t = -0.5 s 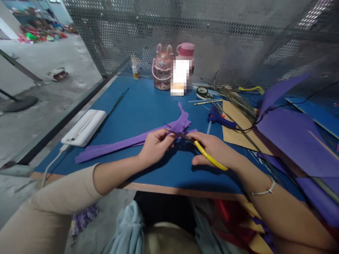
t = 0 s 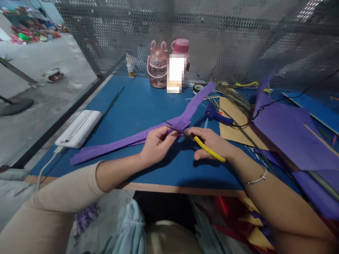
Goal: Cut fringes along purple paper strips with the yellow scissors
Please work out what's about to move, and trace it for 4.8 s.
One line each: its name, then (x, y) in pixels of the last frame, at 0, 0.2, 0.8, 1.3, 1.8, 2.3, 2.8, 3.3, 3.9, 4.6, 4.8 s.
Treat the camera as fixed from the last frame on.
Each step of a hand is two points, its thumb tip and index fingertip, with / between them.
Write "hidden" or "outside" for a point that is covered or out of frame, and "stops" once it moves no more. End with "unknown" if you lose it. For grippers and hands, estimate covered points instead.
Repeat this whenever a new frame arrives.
right hand: (194, 161)/(185, 138) (208, 154)/(188, 139) (196, 161)/(184, 140) (185, 152)/(186, 141) (188, 164)/(183, 137) (183, 153)/(184, 137) (184, 155)/(185, 132) (184, 154)/(185, 135) (182, 147)/(184, 135) stops

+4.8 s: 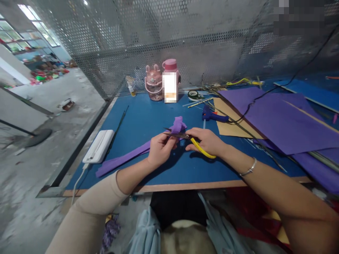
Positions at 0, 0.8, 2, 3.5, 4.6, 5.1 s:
right hand: (184, 149)/(184, 137) (184, 155)/(183, 136) (184, 153)/(183, 138) (183, 154)/(182, 138) (184, 158)/(183, 137) (183, 148)/(183, 139)

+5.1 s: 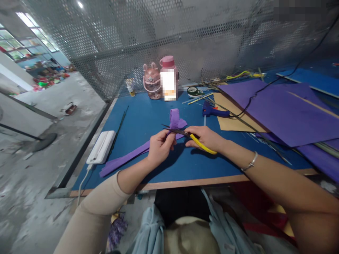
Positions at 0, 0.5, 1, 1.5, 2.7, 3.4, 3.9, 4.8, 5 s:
left hand: (174, 132)/(175, 141) (173, 131)/(174, 137) (174, 133)/(174, 142) (173, 131)/(175, 136) (173, 130)/(169, 132) (174, 131)/(173, 134) (173, 130)/(174, 135) (175, 132)/(177, 137) (176, 133)/(178, 138)
right hand: (184, 145)/(184, 137) (184, 153)/(182, 133) (183, 147)/(183, 136) (184, 150)/(183, 133) (184, 153)/(182, 133) (184, 146)/(183, 137) (185, 152)/(183, 133) (186, 144)/(184, 137) (187, 144)/(186, 138)

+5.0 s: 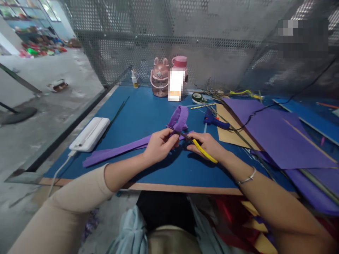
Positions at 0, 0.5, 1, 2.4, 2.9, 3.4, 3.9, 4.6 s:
purple paper strip: (181, 119) (181, 119) (182, 120) (181, 123) (181, 125) (181, 125) (181, 124) (184, 128)
right hand: (186, 147)/(184, 141) (188, 161)/(185, 138) (188, 148)/(187, 138) (188, 145)/(189, 138) (189, 158)/(186, 134) (186, 149)/(188, 138) (189, 157)/(186, 138) (189, 156)/(184, 139)

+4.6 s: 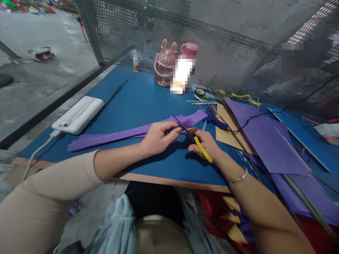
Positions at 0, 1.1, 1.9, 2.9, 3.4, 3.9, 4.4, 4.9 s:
yellow-handled scissors: (195, 139) (186, 129) stops
purple paper strip: (186, 122) (179, 110) stops
left hand: (181, 129)/(182, 135) (172, 117)/(171, 123) (175, 119)/(174, 121) stops
right hand: (188, 151)/(183, 134) (176, 139)/(177, 126) (177, 134)/(180, 127) (183, 144)/(179, 129) (178, 138)/(181, 131) (181, 141)/(181, 128) (182, 144)/(179, 128) (178, 134)/(180, 129)

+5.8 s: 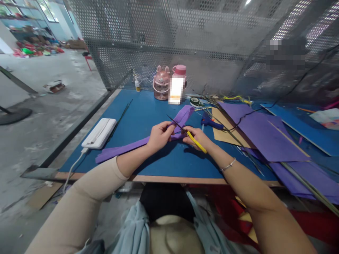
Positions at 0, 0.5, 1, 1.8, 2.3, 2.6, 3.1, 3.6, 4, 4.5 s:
right hand: (180, 141)/(182, 136) (182, 140)/(182, 133) (186, 147)/(182, 135) (182, 142)/(183, 137) (182, 146)/(180, 133) (180, 143)/(181, 136) (182, 137)/(183, 132) (184, 147)/(181, 134) (185, 145)/(182, 136) (182, 139)/(183, 135)

